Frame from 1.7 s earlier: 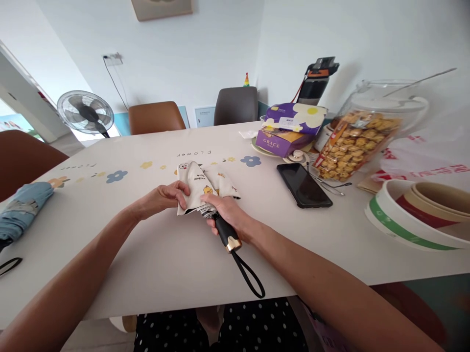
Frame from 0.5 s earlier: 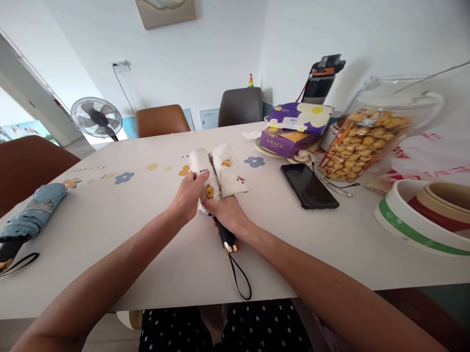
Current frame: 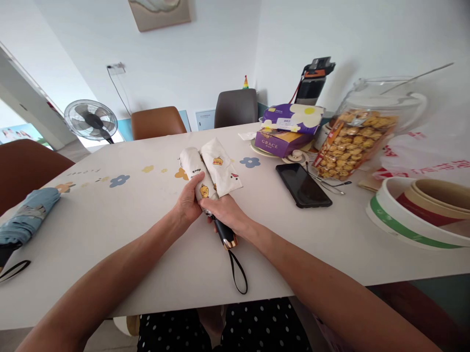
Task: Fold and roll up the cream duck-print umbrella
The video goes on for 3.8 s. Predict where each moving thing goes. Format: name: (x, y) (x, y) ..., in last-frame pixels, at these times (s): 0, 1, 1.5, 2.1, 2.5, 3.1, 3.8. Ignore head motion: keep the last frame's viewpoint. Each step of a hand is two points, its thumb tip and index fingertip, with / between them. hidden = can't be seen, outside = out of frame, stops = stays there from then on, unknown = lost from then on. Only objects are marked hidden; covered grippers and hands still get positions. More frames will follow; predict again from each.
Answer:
cream duck-print folding umbrella: (211, 191) (207, 190) (208, 193) (212, 201) (213, 199) (210, 194) (204, 200)
left hand: (205, 172)/(214, 177) (205, 174)/(210, 176) (204, 174)/(214, 179) (235, 178)/(245, 175) (222, 181)/(228, 182) (190, 197)/(194, 195) (194, 174)/(183, 166)
right hand: (202, 202)/(204, 198) (194, 198)/(198, 201) (197, 199)/(197, 201) (199, 203)/(203, 204) (199, 201)/(204, 204) (203, 187)/(204, 198) (195, 208)/(202, 212)

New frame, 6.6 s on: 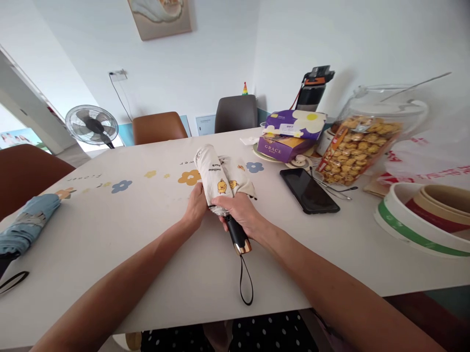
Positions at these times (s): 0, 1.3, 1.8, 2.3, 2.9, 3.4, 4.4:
cream duck-print folding umbrella: (222, 191) (221, 191) (217, 199) (206, 201) (210, 204) (222, 204) (208, 202)
left hand: (213, 189)/(210, 190) (220, 207)/(225, 196) (207, 172)/(207, 175) (202, 173)/(207, 173) (204, 177)/(213, 182) (223, 182)/(240, 174) (171, 208)/(189, 207)
right hand: (213, 201)/(217, 201) (213, 198)/(215, 200) (205, 213)/(211, 212) (198, 207)/(198, 206) (200, 214)/(200, 209) (209, 219)/(211, 209) (207, 217)/(213, 193)

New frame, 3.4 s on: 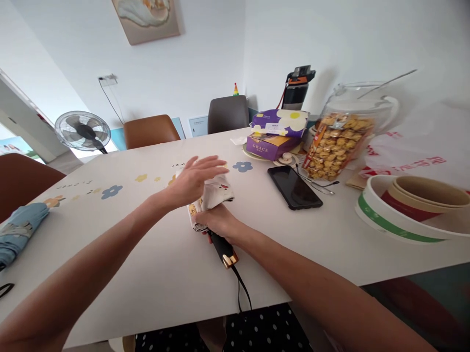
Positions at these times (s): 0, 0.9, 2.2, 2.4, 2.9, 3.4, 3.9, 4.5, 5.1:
cream duck-print folding umbrella: (208, 204) (195, 203) (186, 213) (187, 211) (185, 210) (188, 208) (184, 202) (196, 172) (198, 171)
left hand: (207, 183)/(221, 174) (158, 211)/(177, 209) (182, 200)/(188, 206) (169, 208)/(167, 220) (152, 193)/(162, 184) (183, 194)/(195, 199) (162, 195)/(165, 195) (205, 184)/(209, 171) (203, 190)/(211, 176)
right hand: (196, 220)/(198, 210) (193, 218)/(201, 194) unknown

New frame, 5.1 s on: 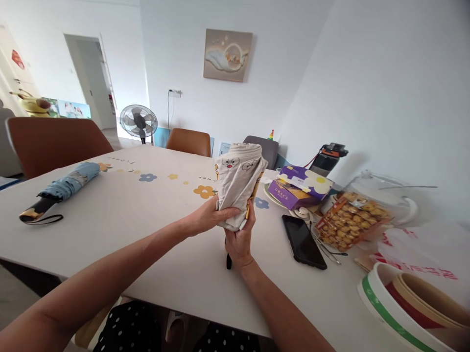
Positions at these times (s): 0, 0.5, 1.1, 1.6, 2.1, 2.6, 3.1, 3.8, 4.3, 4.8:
cream duck-print folding umbrella: (238, 194) (232, 191) (215, 200) (213, 203) (204, 219) (200, 247) (203, 287) (208, 297) (201, 297) (202, 316)
left hand: (242, 210)/(246, 201) (207, 209)/(207, 209) (207, 215)/(214, 226) (204, 218)/(209, 240) (195, 233)/(203, 252) (182, 277)/(192, 297) (158, 310)/(179, 305) (167, 306)/(180, 312) outside/(138, 335) outside/(178, 323)

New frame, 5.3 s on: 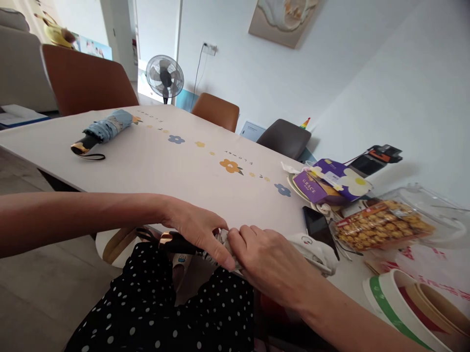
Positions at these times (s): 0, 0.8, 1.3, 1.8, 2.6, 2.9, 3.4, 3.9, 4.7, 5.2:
cream duck-print folding umbrella: (250, 253) (238, 261) (249, 287) (257, 286) (278, 197) (247, 171) (235, 176) (241, 180) (231, 174) (241, 181)
left hand: (227, 272)/(223, 258) (213, 282)/(222, 268) (204, 287)/(220, 260) (228, 263)/(253, 236) (236, 205)/(236, 195) (245, 196)/(243, 191) (234, 192)/(234, 198) (237, 187)/(242, 206) (239, 182)/(232, 186) (245, 187)/(243, 195)
right hand: (243, 246)/(234, 242) (236, 268)/(237, 260) (222, 303)/(217, 282) (224, 263)/(209, 254) unknown

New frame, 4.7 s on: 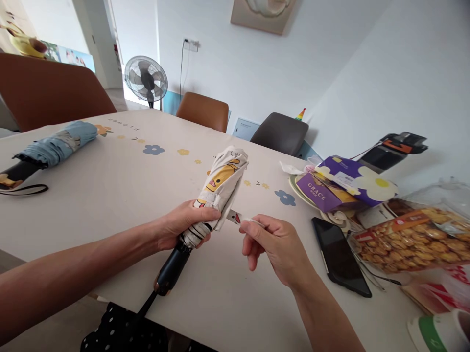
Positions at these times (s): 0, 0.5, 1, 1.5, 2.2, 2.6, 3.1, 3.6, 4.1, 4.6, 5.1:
cream duck-print folding umbrella: (211, 199) (225, 211) (230, 212) (221, 220) (221, 219) (222, 223) (222, 221) (223, 219) (236, 218) (232, 225) (227, 220)
left hand: (223, 211)/(216, 214) (231, 221)/(230, 230) (227, 216)/(238, 218) unknown
right hand: (243, 220)/(245, 238) (236, 224)/(237, 242) (241, 222)/(242, 241) (247, 219)/(242, 241) (238, 227)/(239, 248) (240, 240)/(235, 249) (243, 227)/(233, 235) (236, 222)/(221, 218) (245, 213)/(234, 209) (245, 224)/(219, 210) (240, 216)/(226, 207)

